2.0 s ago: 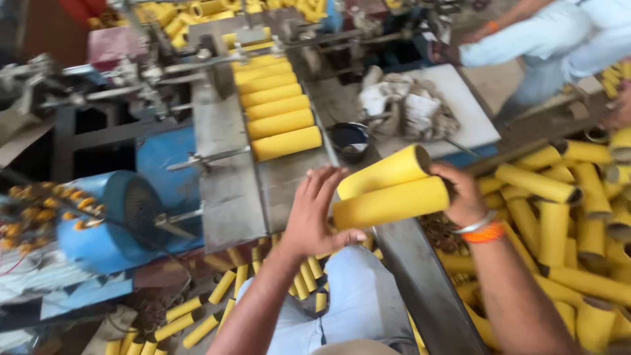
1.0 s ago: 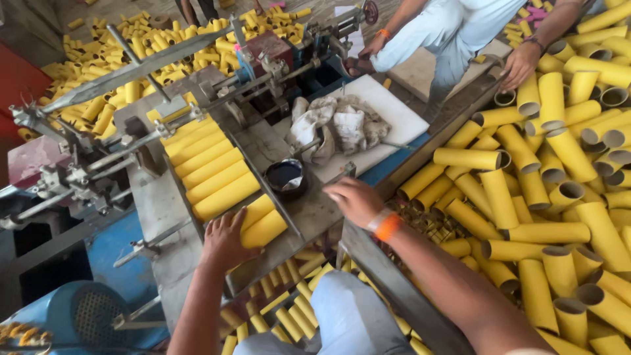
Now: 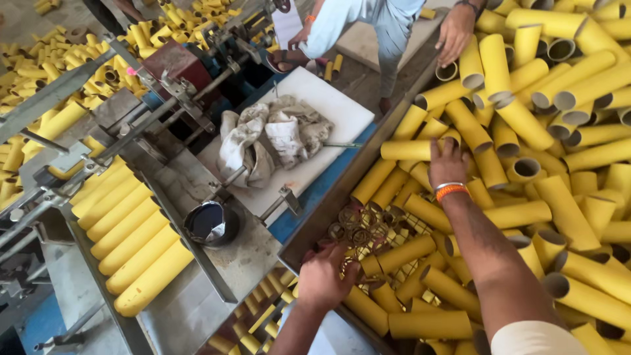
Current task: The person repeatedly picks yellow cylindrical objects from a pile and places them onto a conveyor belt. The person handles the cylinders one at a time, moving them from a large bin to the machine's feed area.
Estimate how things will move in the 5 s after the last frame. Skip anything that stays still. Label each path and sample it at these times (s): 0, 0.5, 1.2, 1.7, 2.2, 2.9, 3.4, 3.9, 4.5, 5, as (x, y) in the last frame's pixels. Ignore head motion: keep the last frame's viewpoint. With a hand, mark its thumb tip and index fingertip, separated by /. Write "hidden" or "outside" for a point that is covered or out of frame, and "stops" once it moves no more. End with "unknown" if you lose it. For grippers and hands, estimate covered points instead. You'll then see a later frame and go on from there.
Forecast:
yellow cardboard tube: (414, 151) (413, 147) (148, 296) (117, 269) (117, 269) (117, 269) (117, 269) (117, 269) (117, 269) hidden
yellow cardboard tube: hidden hidden (190, 317) (162, 295) (130, 289) stops
pair of yellow cardboard tubes: hidden hidden hidden hidden hidden hidden (382, 196) (195, 273) (148, 295) (119, 265)
left hand: (356, 265)/(346, 248) (355, 260)/(346, 246) (180, 299)/(149, 268) (159, 305)/(141, 282) (261, 291)/(249, 275) (359, 290)/(347, 276) (356, 300)/(348, 269) (234, 309)/(178, 271) (183, 308)/(150, 274) (353, 298)/(348, 277)
right hand: (434, 161)/(434, 137) (427, 159)/(436, 130) (227, 286)/(226, 236) (170, 285)/(164, 265) (314, 268)/(312, 258) (385, 228)/(368, 214) (379, 177)/(378, 174) (243, 222)/(235, 202) (298, 239)/(296, 227) (346, 283)/(345, 276)

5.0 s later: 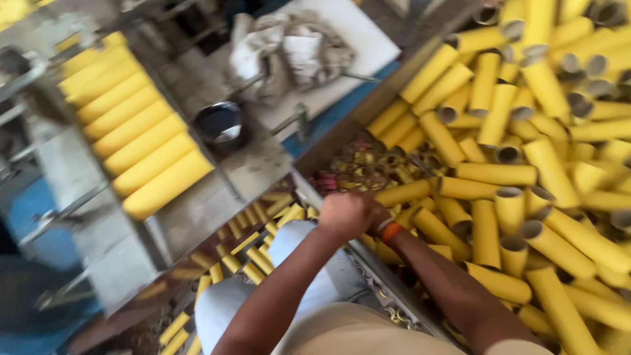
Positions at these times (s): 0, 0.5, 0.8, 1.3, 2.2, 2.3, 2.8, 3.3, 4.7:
pair of yellow cardboard tubes: hidden hidden hidden (425, 135) (179, 182) (181, 176) (158, 159) stops
pair of yellow cardboard tubes: hidden hidden hidden hidden hidden hidden hidden (432, 102) (183, 176)
left hand: (377, 214)/(373, 196) (376, 206)/(361, 198) (377, 205)/(361, 199) (385, 206)/(376, 184) (202, 203)/(172, 163) (196, 204)/(174, 168) (353, 186)/(356, 167) (378, 191)/(366, 183) (200, 200)/(171, 170)
right hand: (354, 215)/(353, 209) (381, 157)/(391, 140) (383, 145)/(408, 138) (451, 128)/(449, 119) (217, 145)/(203, 139) (233, 145)/(221, 140) (367, 178)/(363, 167) (431, 115)/(425, 109) (241, 140)/(227, 135)

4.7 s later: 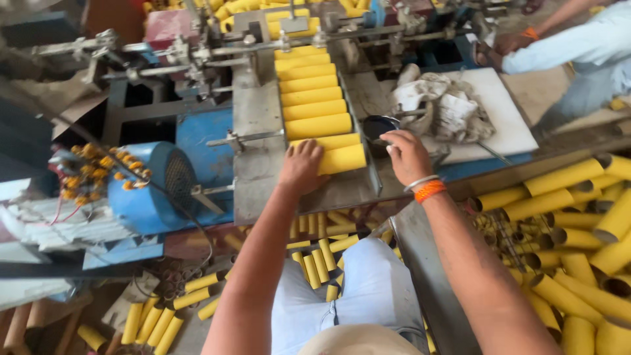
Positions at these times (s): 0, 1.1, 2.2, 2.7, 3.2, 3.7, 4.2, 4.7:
pair of yellow cardboard tubes: (332, 153) (319, 129) (319, 129) (319, 129) (319, 129) hidden hidden hidden
pair of yellow cardboard tubes: hidden hidden (355, 168) (326, 176) (317, 126) stops
left hand: (329, 178)/(322, 146) (496, 265)/(480, 249) (356, 199)/(349, 162) (354, 209)/(351, 169) (482, 289)/(474, 271) (478, 283)/(468, 270) (459, 290)/(466, 272) (416, 209)/(408, 164)
right hand: (391, 146)/(384, 138) (524, 280)/(526, 274) (394, 166)/(379, 153) (452, 202)/(447, 192) (479, 305)/(478, 295) (468, 299)/(460, 289) (486, 269)/(478, 257) (427, 188)/(422, 165)

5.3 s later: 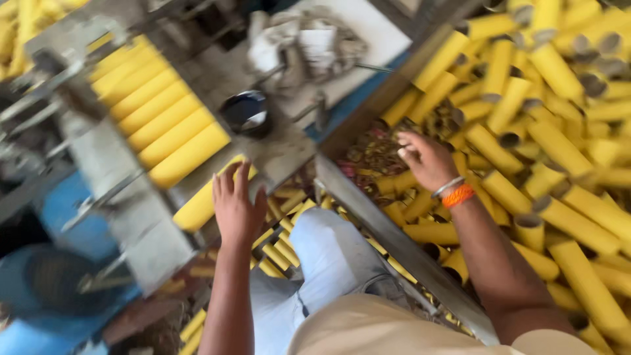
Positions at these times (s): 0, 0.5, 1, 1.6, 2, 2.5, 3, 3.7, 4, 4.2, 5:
yellow cardboard tube: (212, 195) (194, 164) (194, 164) (194, 164) (194, 164) (194, 164) (194, 164) (194, 164) hidden hidden hidden
pair of yellow cardboard tubes: hidden hidden hidden (410, 207) (301, 156) (207, 180) (182, 145) stops
left hand: (262, 190)/(249, 162) (397, 205)/(391, 191) (396, 205)/(388, 192) (390, 220)/(386, 189) (324, 208)/(281, 165) (229, 199)/(210, 175) (308, 188)/(297, 164) (392, 201)/(385, 188) (377, 180)/(374, 173) (360, 194)/(357, 186) (256, 181)/(228, 154)
right hand: (399, 156)/(399, 138) (420, 176)/(436, 157) (392, 174)/(390, 170) (397, 171)/(395, 169) (345, 105)/(336, 85) (246, 138)/(249, 131) (377, 170)/(376, 162) (412, 197)/(411, 178) (355, 201)/(343, 185) (345, 195)/(338, 180) (254, 125)/(249, 108)

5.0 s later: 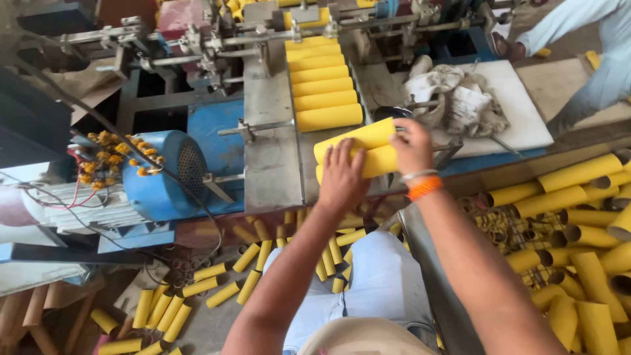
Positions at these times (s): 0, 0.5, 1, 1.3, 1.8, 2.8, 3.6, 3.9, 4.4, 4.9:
pair of yellow cardboard tubes: (359, 152) (332, 153) (324, 127) (324, 127) (324, 127) (324, 127) (324, 127) hidden hidden hidden
pair of yellow cardboard tubes: hidden hidden hidden hidden (570, 320) (337, 160) (324, 132) stops
left hand: (370, 181)/(363, 149) (331, 181)/(328, 147) (497, 263)/(495, 243) (501, 262)/(497, 244) (501, 257)/(501, 236) (336, 184)/(330, 150) (477, 254)/(488, 242) (487, 264)/(483, 252) (488, 263)/(481, 258) (490, 266)/(483, 261)
right hand: (391, 137)/(393, 123) (438, 179)/(442, 171) (489, 280)/(503, 261) (498, 273)/(507, 269) (576, 284)/(567, 281) (379, 153)/(371, 145) (497, 279)/(498, 268) (471, 299)/(474, 289) (528, 277)/(530, 276) (511, 298)/(516, 291)

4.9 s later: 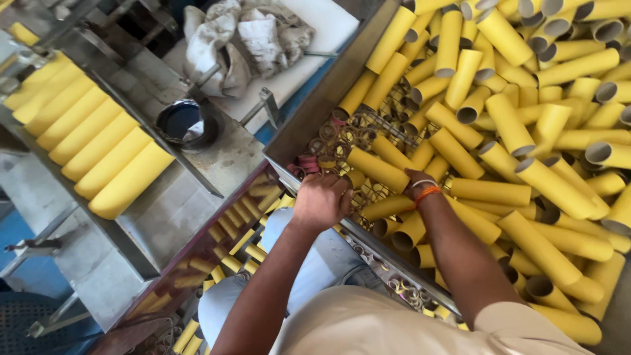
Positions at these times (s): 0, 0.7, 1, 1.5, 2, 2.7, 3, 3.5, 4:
yellow cardboard tube: (378, 170) (249, 159) (144, 186) (101, 163) stops
yellow cardboard tube: (394, 156) (271, 216) (216, 192) (153, 199) (117, 182) stops
pair of yellow cardboard tubes: hidden hidden hidden hidden hidden hidden hidden (285, 136) (124, 200)
left hand: (350, 193)/(344, 192) (262, 189)/(226, 135) (171, 190)/(143, 159) (180, 209)/(151, 180) (226, 190)/(225, 167) (364, 209)/(358, 188) (364, 205)/(357, 185) (312, 203)/(286, 156) (165, 216)/(123, 195)
right hand: (405, 180)/(407, 170) (290, 163)/(283, 150) (239, 155)/(229, 124) (179, 177)/(169, 159) (409, 164)/(412, 154) (396, 180)/(389, 164) (419, 182)/(407, 176) (344, 107)/(341, 79) (155, 164)/(145, 151)

